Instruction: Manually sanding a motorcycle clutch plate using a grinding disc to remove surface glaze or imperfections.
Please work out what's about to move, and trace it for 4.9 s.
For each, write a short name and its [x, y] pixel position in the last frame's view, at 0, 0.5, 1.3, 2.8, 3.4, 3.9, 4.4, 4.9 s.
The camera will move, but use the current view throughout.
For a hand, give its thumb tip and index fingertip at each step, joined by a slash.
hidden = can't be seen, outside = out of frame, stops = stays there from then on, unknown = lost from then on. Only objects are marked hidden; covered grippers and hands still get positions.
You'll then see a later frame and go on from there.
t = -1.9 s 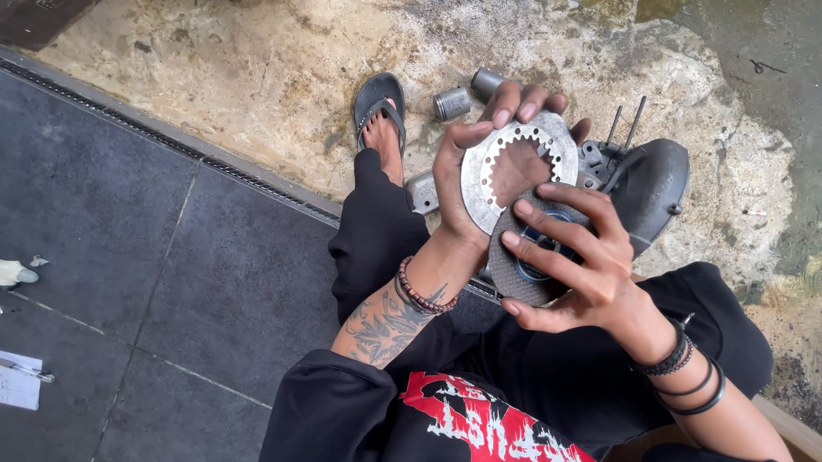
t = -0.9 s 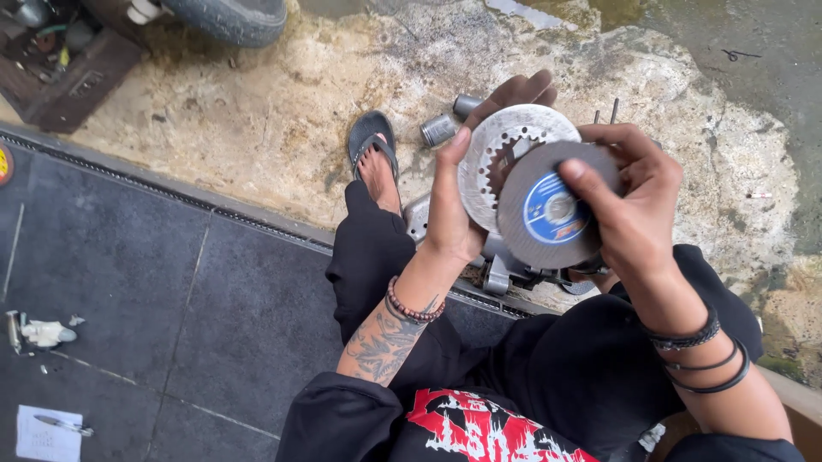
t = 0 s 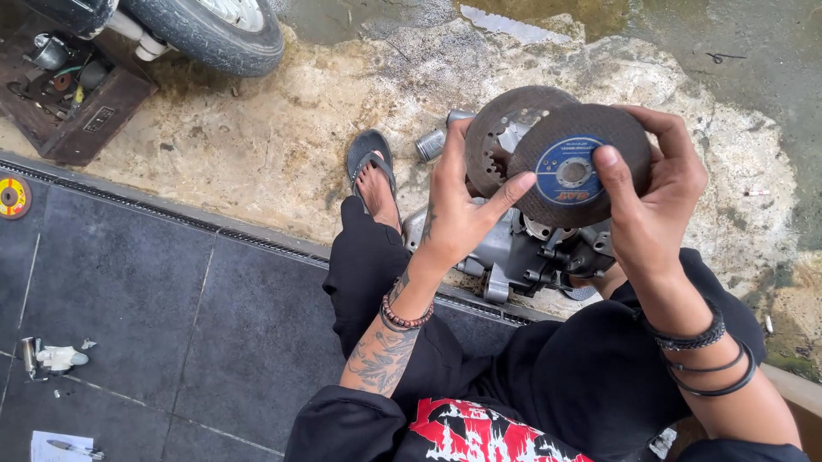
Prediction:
toothed steel clutch plate: [524, 146] [538, 207] [525, 204] [522, 195] [516, 183] stops
dark grinding disc with blue label: [575, 168] [612, 135] [568, 125] [555, 108] [567, 133] [562, 119] [546, 116] [616, 87]
left hand: [534, 178]/[496, 128] [552, 197]/[533, 167] [525, 159]/[518, 189] [535, 157]/[521, 152] [535, 170]/[512, 174] [529, 160]/[520, 153] [525, 157]/[507, 160] [488, 151]/[490, 155]
right hand: [599, 148]/[620, 113] [649, 109]/[667, 89] [546, 174]/[547, 170] [559, 166]/[555, 156] [546, 170]/[548, 147] [550, 162]/[560, 136] [559, 167]/[557, 138] [584, 154]/[593, 133]

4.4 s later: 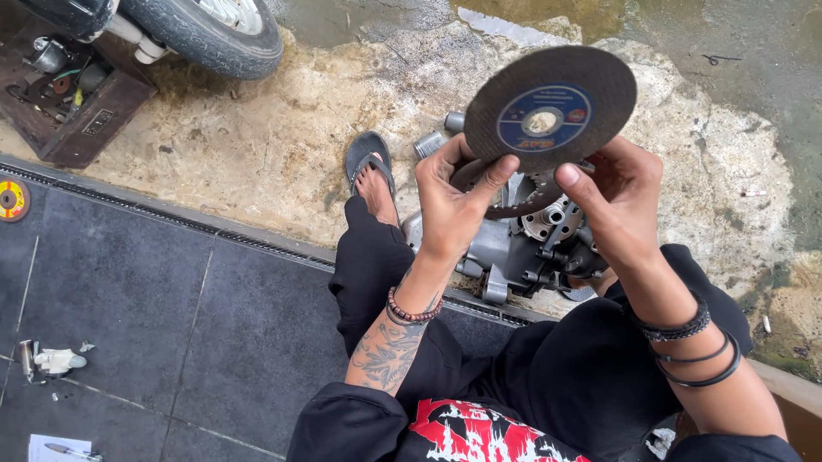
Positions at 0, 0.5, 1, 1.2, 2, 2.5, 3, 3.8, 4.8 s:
toothed steel clutch plate: [511, 184] [514, 180] [516, 177] [518, 178] [505, 186] [507, 179] [515, 180] [513, 149] [513, 159]
dark grinding disc with blue label: [546, 117] [615, 87] [568, 108] [573, 99] [565, 132] [558, 128] [622, 92] [615, 86] [602, 171]
left hand: [526, 157]/[509, 160] [489, 151]/[492, 156] [473, 134]/[488, 142] [521, 157]/[501, 141] [524, 164]/[498, 170] [524, 160]/[496, 175] [513, 157]/[509, 150] [453, 130]/[480, 118] [458, 133]/[516, 106]
right hand: [560, 167]/[557, 138] [584, 153]/[593, 133] [551, 159]/[559, 146] [559, 145]/[560, 144] [567, 160]/[561, 139] [541, 165]/[548, 139] [587, 144]/[602, 131] [594, 142]/[602, 125] [580, 204]/[650, 119]

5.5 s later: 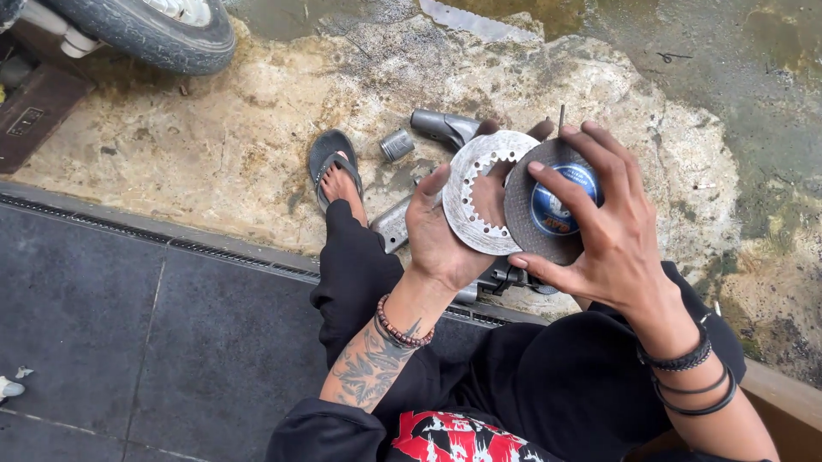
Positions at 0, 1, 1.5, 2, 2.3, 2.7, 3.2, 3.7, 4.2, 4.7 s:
toothed steel clutch plate: [502, 193] [433, 182] [442, 183] [439, 182] [440, 184] [438, 177] [452, 184] [445, 199] [437, 192] [446, 184]
dark grinding disc with blue label: [564, 201] [508, 258] [504, 258] [505, 253] [511, 252] [527, 260] [512, 254] [517, 258] [533, 216] [602, 220]
left hand: [447, 168]/[494, 121] [399, 190]/[393, 142] [406, 176]/[407, 145] [402, 177]/[403, 143] [401, 179]/[407, 143] [395, 198]/[418, 86] [404, 179]/[423, 133] [394, 182]/[405, 167] [381, 176]/[394, 157] [393, 177]/[434, 70]
right hand: [502, 254]/[529, 166] [472, 312]/[472, 249] [470, 303]/[477, 242] [472, 295]/[479, 232] [475, 296]/[484, 232] [505, 321]/[513, 234] [475, 299]/[483, 232] [480, 309]/[487, 238] [492, 264]/[505, 195] [684, 194]/[522, 169]

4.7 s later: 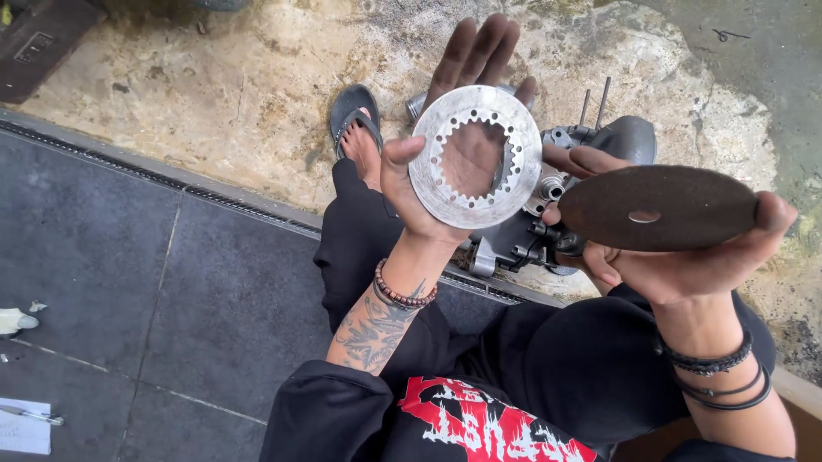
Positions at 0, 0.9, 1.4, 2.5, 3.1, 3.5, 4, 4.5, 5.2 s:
toothed steel clutch plate: [475, 157] [497, 154] [524, 140] [461, 188] [470, 157] [476, 133] [493, 135] [495, 147] [486, 151]
dark grinding disc with blue label: [655, 209] [718, 188] [717, 185] [496, 335] [557, 240] [674, 151] [596, 168] [552, 228] [539, 235]
left hand: [422, 146]/[470, 25] [425, 136]/[532, 62] [445, 107]/[502, 88] [417, 113]/[480, 95] [405, 116]/[457, 90] [440, 100]/[474, 54] [446, 102]/[507, 51] [462, 152]/[476, 85] [449, 166]/[456, 97]
right hand: [767, 188]/[563, 146] outside/[685, 128] [816, 198]/[705, 124] [505, 404]/[440, 292] [542, 295]/[518, 204] [624, 176]/[668, 111] [557, 190]/[584, 134] [509, 272]/[526, 206] [500, 290]/[510, 219]

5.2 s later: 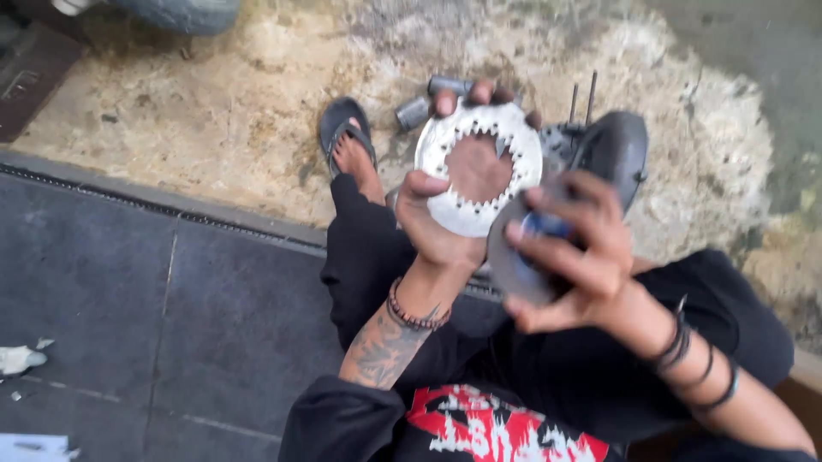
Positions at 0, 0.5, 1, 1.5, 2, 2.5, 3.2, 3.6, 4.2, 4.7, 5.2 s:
toothed steel clutch plate: [479, 166] [465, 170] [458, 182] [454, 176] [438, 171] [431, 169] [513, 175] [531, 169] [526, 176] [520, 184] [506, 190]
dark grinding disc with blue label: [541, 244] [531, 242] [527, 228] [512, 246] [509, 250] [512, 255] [547, 191] [600, 178] [522, 141] [516, 114] [520, 81]
left hand: [442, 183]/[445, 111] [377, 124]/[421, 143] [409, 141]/[407, 173] [400, 137]/[407, 166] [377, 137]/[383, 165] [374, 140]/[381, 164] [471, 157]/[513, 57] [531, 161]/[533, 160] [492, 102]/[473, 113] [487, 82]/[490, 124] [471, 119]/[473, 127]
right hand: [504, 301]/[509, 229] [499, 294]/[500, 223] [499, 276]/[501, 208] [487, 303]/[486, 225] [487, 307]/[483, 230] [486, 312]/[487, 234] [497, 241]/[515, 164] [565, 224]/[579, 123] [578, 115]/[560, 109] [548, 117]/[552, 113] [536, 123]/[541, 133]

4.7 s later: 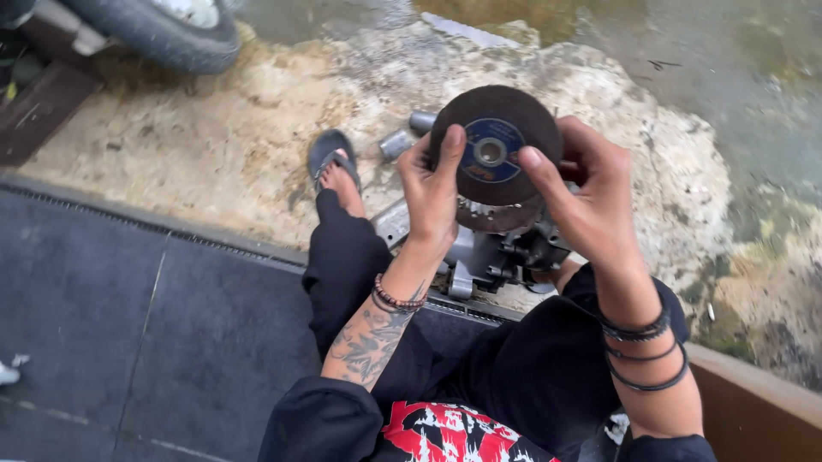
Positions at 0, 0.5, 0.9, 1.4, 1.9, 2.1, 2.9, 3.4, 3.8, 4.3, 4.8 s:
toothed steel clutch plate: [498, 205] [486, 209] [481, 193] [486, 179] [487, 185] [479, 192] [483, 185] [500, 175] [477, 187] stops
dark grinding disc with blue label: [493, 148] [496, 121] [515, 116] [529, 87] [531, 104] [538, 109] [543, 113] [510, 103] [554, 132] [528, 112] [509, 111]
left hand: [468, 120]/[472, 155] [456, 148]/[457, 157] [470, 158]/[450, 178] [469, 143]/[473, 154] [499, 155]/[493, 145] [494, 162]/[457, 185] [492, 162]/[463, 178] [489, 152]/[494, 142] [498, 171]/[458, 188] [481, 151]/[459, 170] [476, 146]/[470, 153]
right hand: [520, 150]/[524, 149] [510, 155]/[515, 165] [516, 153]/[529, 150] [542, 136]/[536, 140] [531, 149]/[535, 148] [551, 150]/[550, 149] [581, 151]/[580, 127] [573, 150]/[566, 110] [535, 173]/[561, 119] [499, 156]/[520, 125] [489, 155]/[504, 157]

